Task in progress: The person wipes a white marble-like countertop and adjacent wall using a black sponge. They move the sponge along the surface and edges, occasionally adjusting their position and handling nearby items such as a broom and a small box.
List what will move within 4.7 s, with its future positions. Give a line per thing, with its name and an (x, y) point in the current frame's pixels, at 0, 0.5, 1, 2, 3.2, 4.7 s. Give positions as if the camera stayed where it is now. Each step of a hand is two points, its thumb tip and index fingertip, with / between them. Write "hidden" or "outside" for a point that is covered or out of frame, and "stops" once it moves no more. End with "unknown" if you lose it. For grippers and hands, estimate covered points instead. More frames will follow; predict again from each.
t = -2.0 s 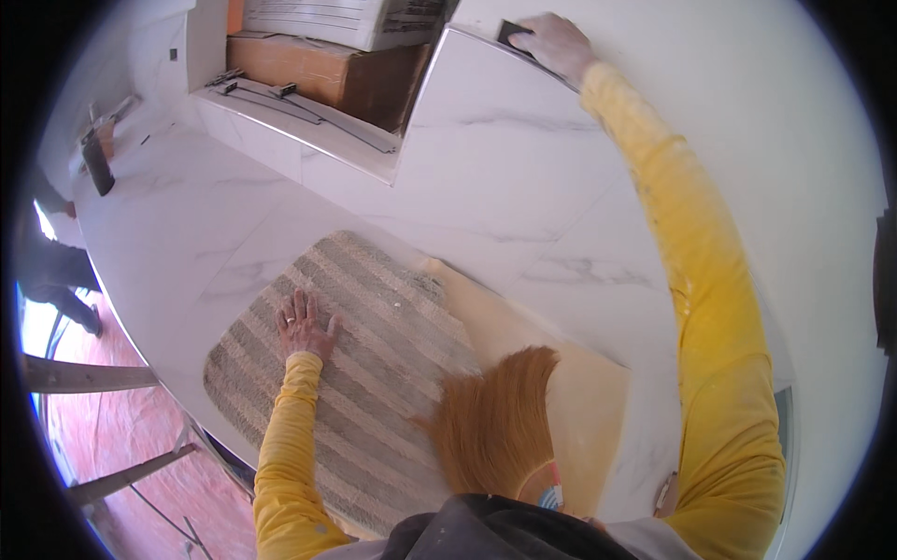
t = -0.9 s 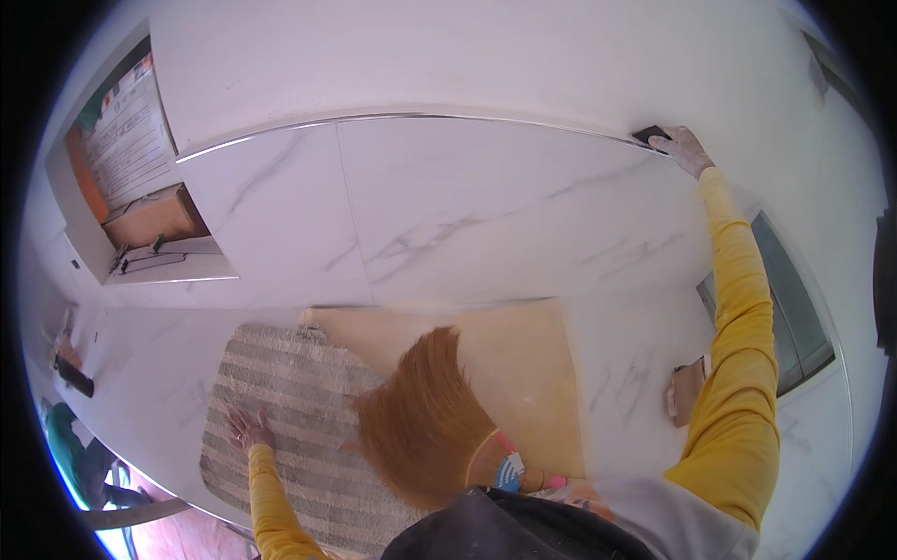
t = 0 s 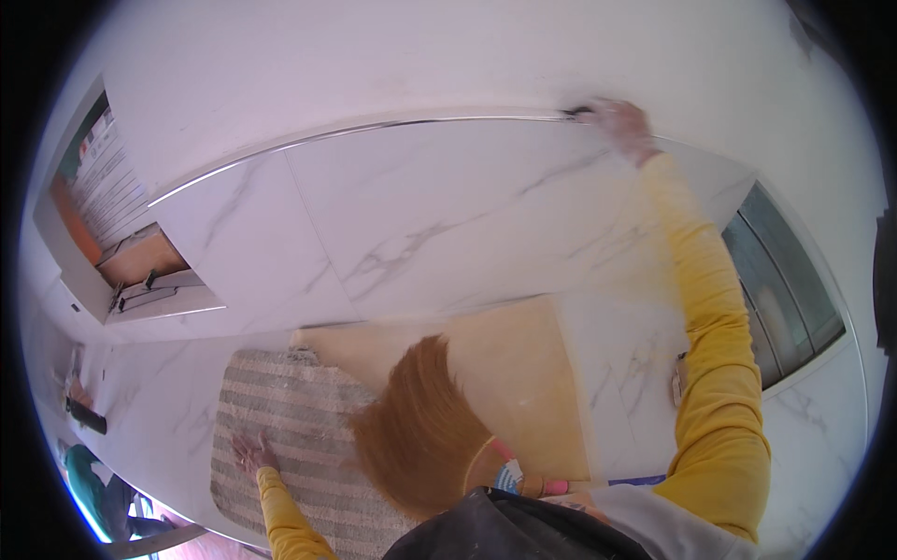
flat black rectangular pad: (583, 112) (484, 102) (182, 151) (407, 91) (188, 163) (632, 115)
right hand: (583, 117)/(587, 109) (478, 107)/(482, 97) (183, 159)/(192, 145) (387, 100)/(391, 75) (191, 161)/(198, 156) (622, 120)/(614, 115)

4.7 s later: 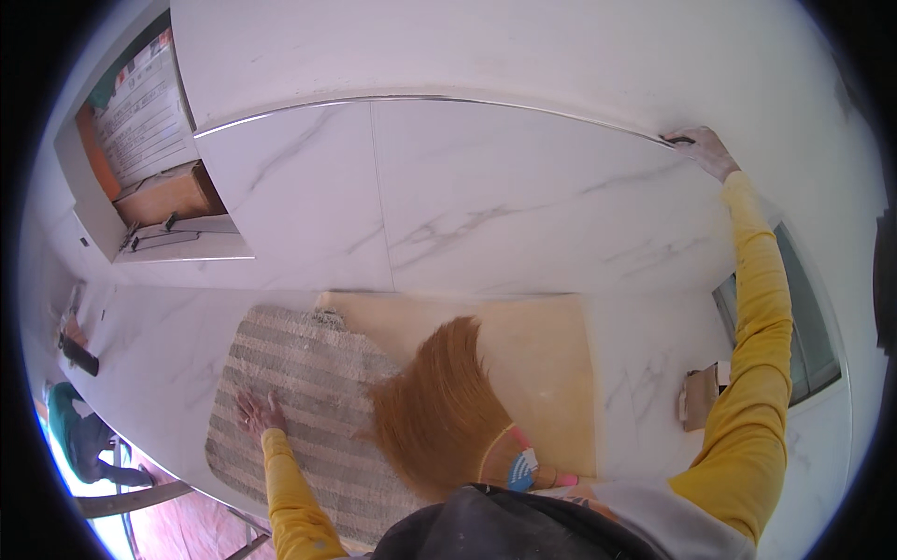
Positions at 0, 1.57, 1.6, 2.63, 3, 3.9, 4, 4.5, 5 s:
flat black rectangular pad: (678, 139) (470, 81) (498, 84) (675, 152) (726, 172) (747, 180) (763, 190) (698, 157) (684, 155)
left hand: (271, 396)/(246, 391) (289, 302)/(263, 278) (310, 275)/(287, 248) (632, 158)/(629, 132) (658, 157)/(650, 138) (645, 150)/(641, 130) stops
right hand: (670, 142)/(662, 135) (482, 83)/(473, 82) (503, 88)/(493, 87) (684, 150)/(679, 149) (729, 173)/(724, 170) (763, 190)/(755, 177) (767, 194)/(760, 183) (707, 164)/(702, 164) (700, 162)/(696, 161)

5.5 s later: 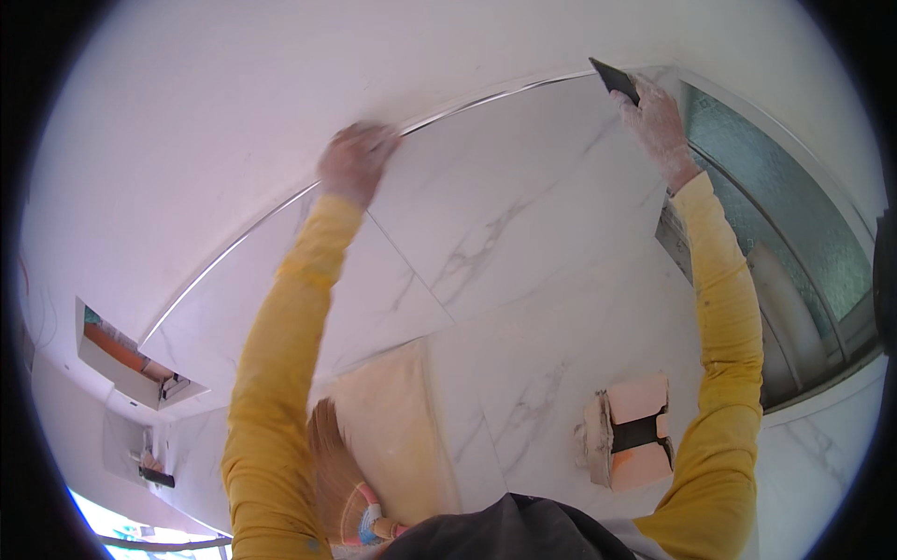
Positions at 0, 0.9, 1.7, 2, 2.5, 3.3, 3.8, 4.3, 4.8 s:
flat black rectangular pad: (617, 81) (690, 138) (705, 158) (703, 163) (683, 146) (737, 189) (735, 204) (685, 174) (346, 161)
left hand: (400, 142)/(388, 134) (501, 86)/(496, 84) (493, 82)/(490, 82) (499, 79)/(491, 80) (515, 79)/(501, 78) (508, 81)/(487, 81) (513, 81)/(501, 84) (516, 77)/(488, 78) (352, 168)/(347, 186)
right hand: (620, 89)/(618, 75) (691, 138)/(689, 125) (692, 159)/(690, 141) (692, 162)/(688, 142) (676, 155)/(673, 135) (727, 193)/(725, 175) (724, 207)/(724, 184) (672, 178)/(667, 162) (554, 88)/(558, 91)

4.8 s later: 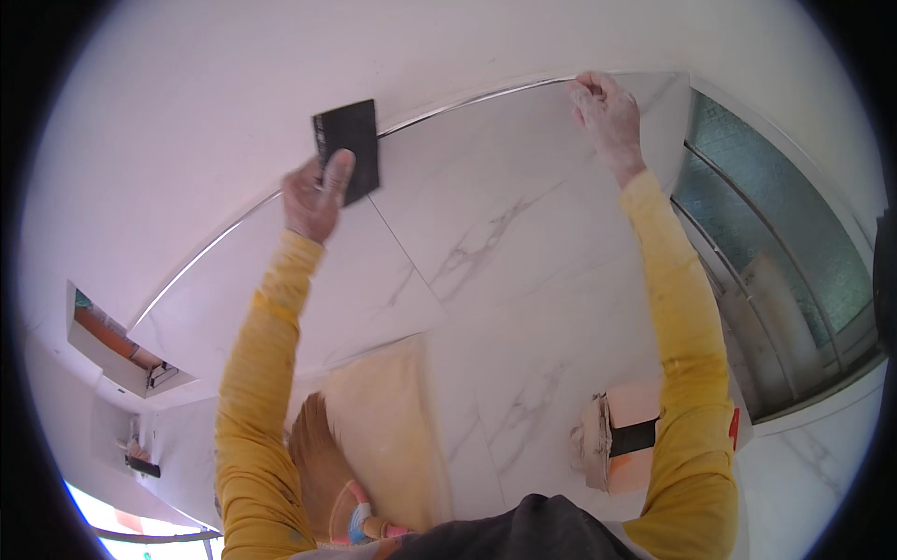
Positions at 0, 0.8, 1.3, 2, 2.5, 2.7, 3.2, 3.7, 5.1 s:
flat black rectangular pad: (348, 151) (319, 133) (319, 134) (313, 135) (303, 143) (323, 127) (643, 26) (626, 66) (542, 92)
left hand: (354, 159)/(347, 178) (313, 129)/(303, 161) (313, 130)/(315, 150) (308, 129)/(311, 147) (303, 134)/(305, 151) (323, 124)/(319, 146) (521, 105)/(506, 58) (503, 126)/(502, 84) (299, 201)/(285, 195)
right hand: (563, 89)/(567, 92) (538, 81)/(539, 83) (542, 81)/(547, 82) (573, 82)/(580, 90) (652, 70)/(652, 82) (660, 69)/(659, 78) (648, 41)/(644, 27) (643, 65)/(626, 58) (539, 95)/(516, 84)

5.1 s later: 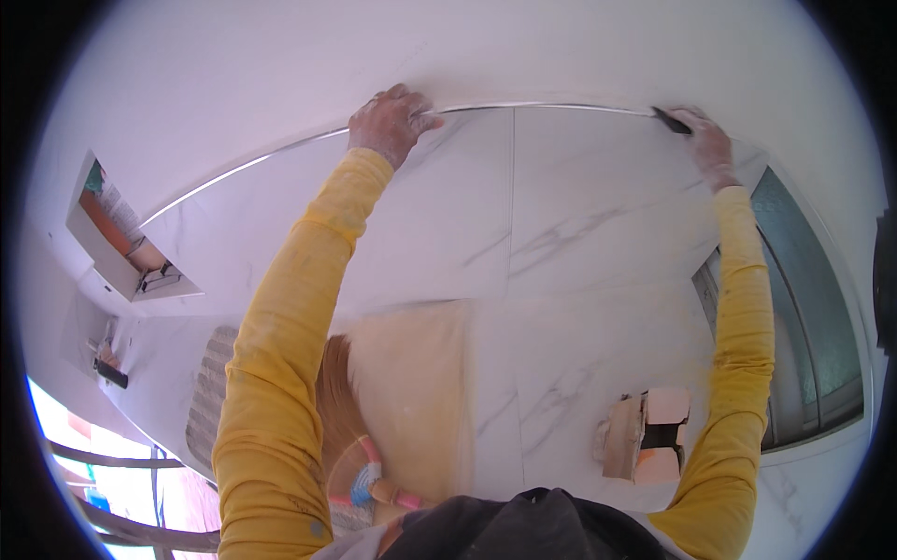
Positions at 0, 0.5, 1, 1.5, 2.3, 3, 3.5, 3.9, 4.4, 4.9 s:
flat black rectangular pad: (673, 120) (501, 95) (518, 96) (536, 97) (456, 102) (523, 95) (555, 81) (666, 100) (693, 113) (683, 107)
left hand: (437, 122)/(418, 111) (405, 117)/(402, 109) (573, 152)/(561, 99) (412, 146)/(387, 110) (366, 129)/(354, 120) (358, 131)/(352, 116) (447, 123)/(444, 101) (485, 106)/(476, 99) (470, 104)/(462, 100) (461, 99)/(454, 93)
right hand: (670, 122)/(654, 105) (509, 106)/(503, 101) (564, 79)/(556, 64) (466, 111)/(452, 99) (398, 113)/(406, 108) (473, 102)/(479, 106) (501, 82)/(505, 83) (659, 94)/(651, 86) (691, 114)/(683, 105) (690, 103)/(679, 95)

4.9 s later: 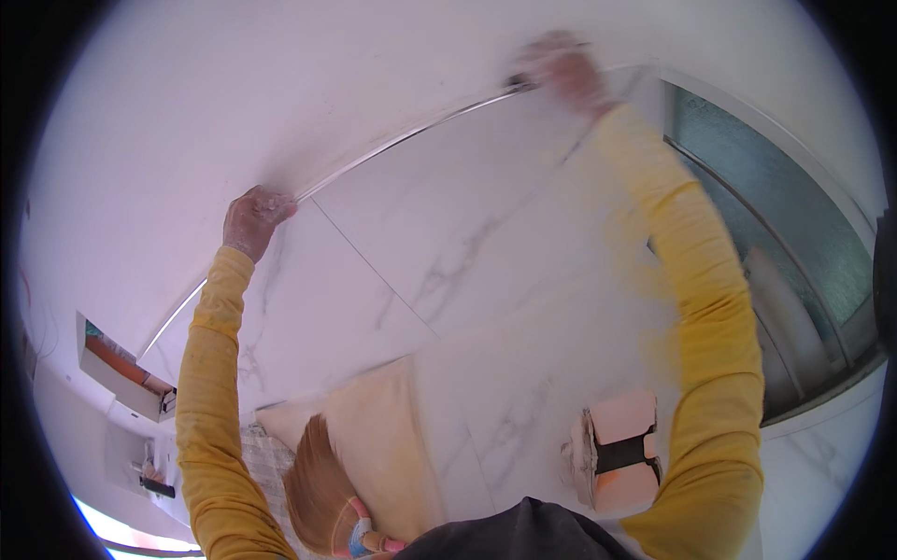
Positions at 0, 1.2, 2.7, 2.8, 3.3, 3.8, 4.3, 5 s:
flat black rectangular pad: (524, 81) (339, 169) (225, 254) (212, 269) (333, 160) (354, 152) (230, 257) (278, 208)
left hand: (291, 208)/(288, 202) (275, 240)/(272, 231) (193, 302)/(192, 296) (193, 301)/(192, 295) (196, 293)/(195, 288) (192, 299)/(191, 294) (190, 304)/(187, 300) (168, 323)/(169, 314)
right hand: (528, 72)/(514, 69) (329, 173)/(336, 155) (242, 242)/(247, 222) (223, 260)/(227, 240) (324, 171)/(338, 151) (349, 162)/(363, 145) (230, 256)/(240, 250) (272, 214)/(277, 200)

